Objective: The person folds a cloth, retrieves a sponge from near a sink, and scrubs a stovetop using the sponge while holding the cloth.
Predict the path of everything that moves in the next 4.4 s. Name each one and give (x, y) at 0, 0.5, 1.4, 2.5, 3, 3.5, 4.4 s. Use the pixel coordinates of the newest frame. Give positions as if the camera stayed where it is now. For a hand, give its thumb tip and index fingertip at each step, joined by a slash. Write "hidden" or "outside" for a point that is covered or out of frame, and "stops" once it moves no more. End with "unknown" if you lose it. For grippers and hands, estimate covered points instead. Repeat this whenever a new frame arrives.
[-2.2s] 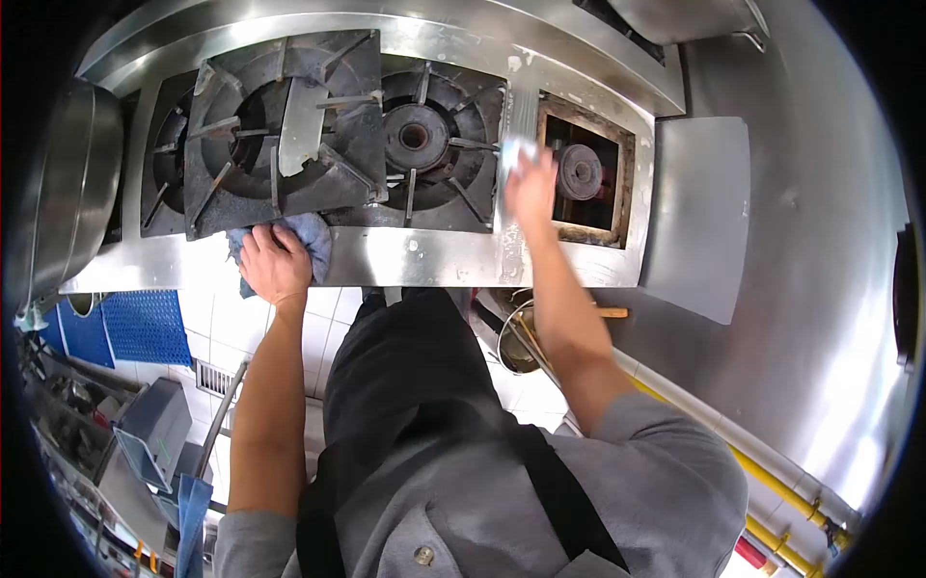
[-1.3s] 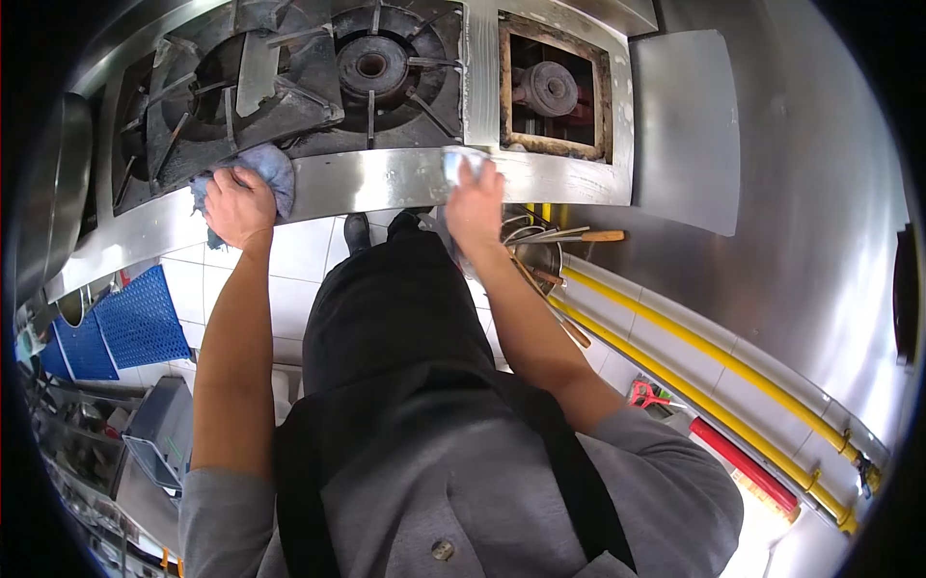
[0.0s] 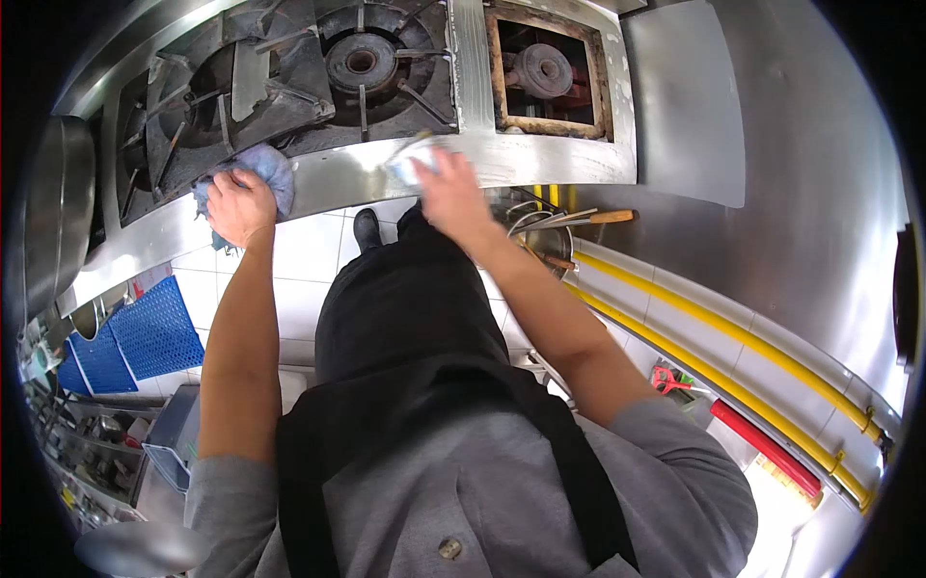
white-blue scouring sponge: (414, 160) (465, 164) (411, 167) (567, 149) (620, 155) (624, 160) (564, 159)
blue-grey cloth: (252, 185) (252, 185) (252, 184) (253, 184) (253, 186) (254, 184) (310, 171)
left hand: (239, 170)/(230, 179) (239, 170)/(230, 179) (240, 170)/(230, 179) (239, 170)/(229, 179) (239, 168)/(227, 179) (236, 168)/(223, 179) (298, 152)/(285, 166)
right hand: (435, 188)/(416, 163) (483, 187)/(453, 173) (439, 187)/(410, 178) (547, 158)/(550, 154) (608, 162)/(612, 157) (610, 167)/(614, 160) (570, 183)/(562, 159)

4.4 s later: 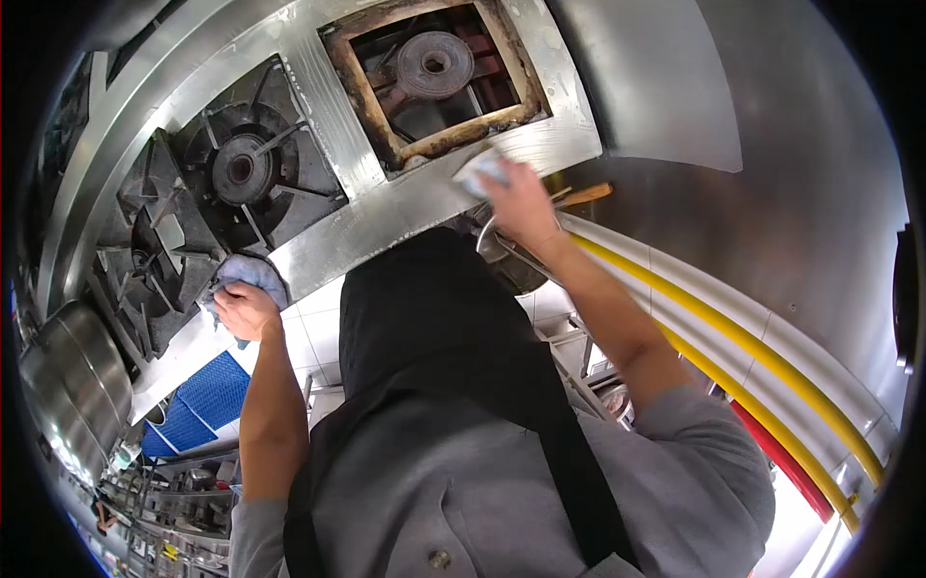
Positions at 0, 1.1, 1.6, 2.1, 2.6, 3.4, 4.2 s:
white-blue scouring sponge: (480, 173) (466, 189) (538, 146) (546, 143) (466, 186) (571, 133) (550, 140)
right hand: (497, 198)/(478, 174) (481, 208)/(464, 186) (525, 171)/(525, 144) (538, 165)/(536, 141) (485, 207)/(466, 185) (557, 153)/(557, 131) (545, 158)/(551, 136)

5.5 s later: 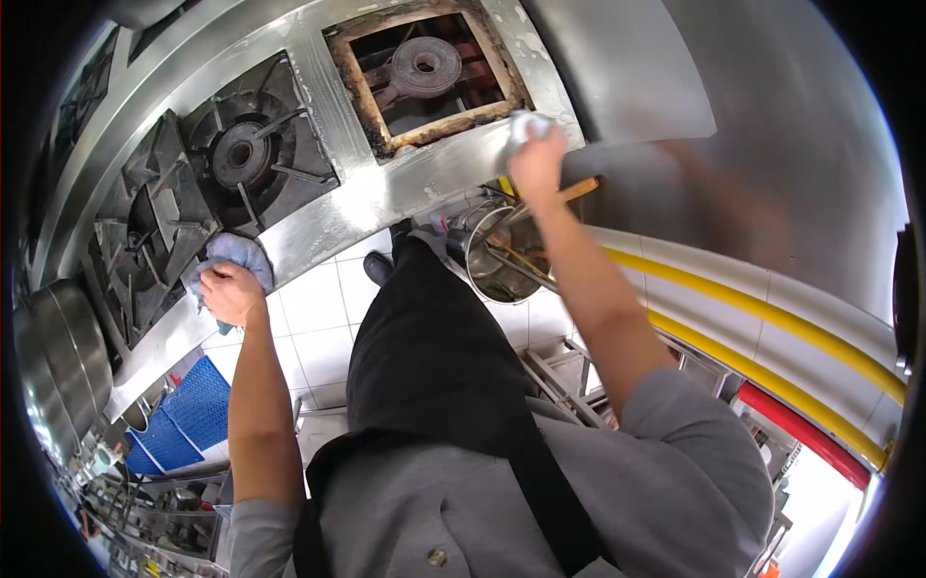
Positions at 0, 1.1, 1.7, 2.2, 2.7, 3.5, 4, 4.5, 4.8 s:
white-blue scouring sponge: (530, 130) (402, 166) (421, 160) (533, 87) outside (549, 94) (509, 26) (530, 63) outside
blue-grey cloth: (234, 269) (234, 269) (234, 269) (234, 271) (235, 270) outside outside stops
left hand: (217, 264)/(214, 275) (218, 265)/(216, 274) (218, 264)/(216, 274) (218, 265)/(216, 276) (225, 256)/(216, 274) outside outside stops
right hand: (510, 151)/(520, 129) (408, 192)/(401, 160) (439, 186)/(423, 157) (540, 98)/(528, 76) outside (557, 108)/(546, 87) (518, 39)/(504, 23) (536, 75)/(523, 55) (505, 12)/outside

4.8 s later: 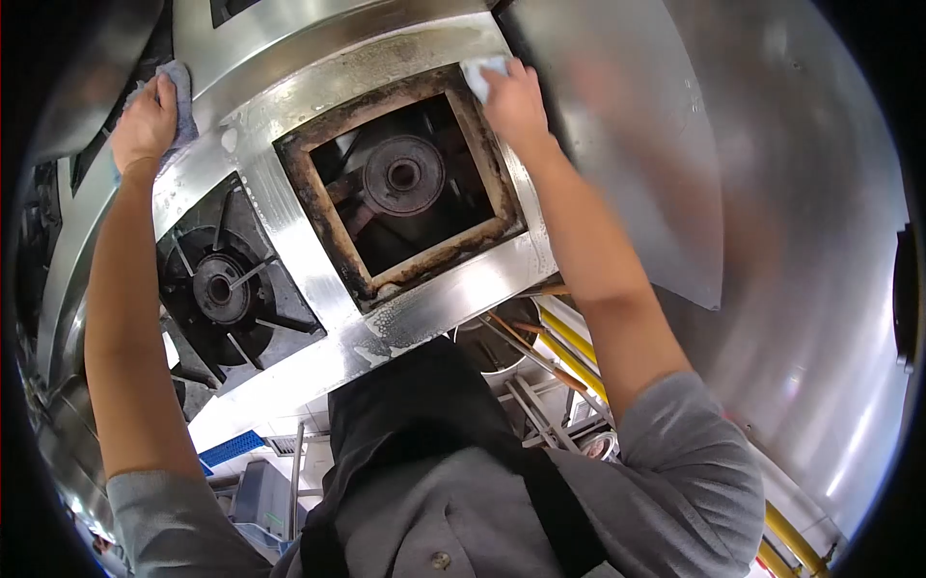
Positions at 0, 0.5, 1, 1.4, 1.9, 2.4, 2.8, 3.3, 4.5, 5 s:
white-blue scouring sponge: (486, 78) (484, 76) (540, 159) (549, 174) (536, 150) (525, 140) (510, 146) (516, 139) (478, 85) (486, 105)
right hand: (502, 99)/(487, 76) (503, 99)/(486, 78) (546, 187)/(539, 159) (551, 202)/(549, 169) (539, 181)/(539, 151) (532, 171)/(526, 141) (519, 169)/(508, 143) (523, 163)/(510, 133) (495, 118)/(480, 87) (500, 140)/(485, 107)

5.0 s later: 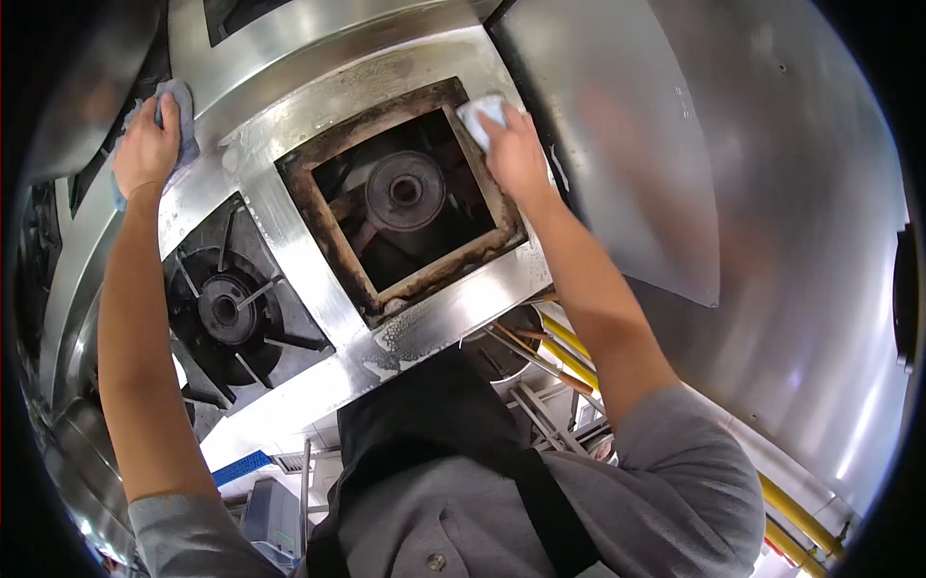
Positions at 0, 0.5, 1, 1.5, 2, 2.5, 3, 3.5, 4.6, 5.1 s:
white-blue scouring sponge: (483, 118) (499, 150) (494, 139) (486, 121) (510, 152) (520, 167) (510, 149) (513, 167) (499, 147) (510, 176)
right hand: (498, 152)/(483, 121) (511, 175)/(495, 144) (509, 168)/(493, 139) (504, 149)/(490, 120) (522, 168)/(507, 142) (528, 182)/(515, 157) (519, 174)/(507, 147) (519, 185)/(508, 158) (513, 173)/(498, 146) (520, 188)/(502, 164)

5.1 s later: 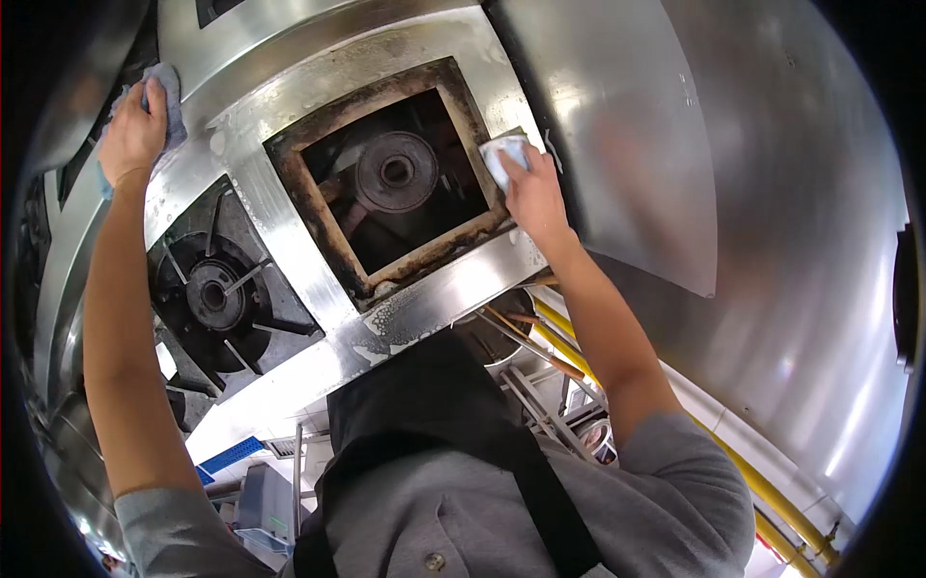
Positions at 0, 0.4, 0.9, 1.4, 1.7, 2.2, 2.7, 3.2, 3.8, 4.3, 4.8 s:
white-blue scouring sponge: (505, 158) (511, 172) (508, 131) (532, 213) (531, 230) (522, 205) (485, 119) (498, 125) (469, 75) (474, 85) (487, 117)
right hand: (515, 171)/(497, 146) (520, 182)/(505, 158) (516, 145)/(503, 120) (540, 227)/(527, 203) (537, 245)/(523, 218) (535, 234)/(520, 206) (496, 146)/(483, 115) (507, 138)/(494, 112) (482, 97)/(468, 74) (489, 103)/(470, 80) (497, 128)/(481, 105)

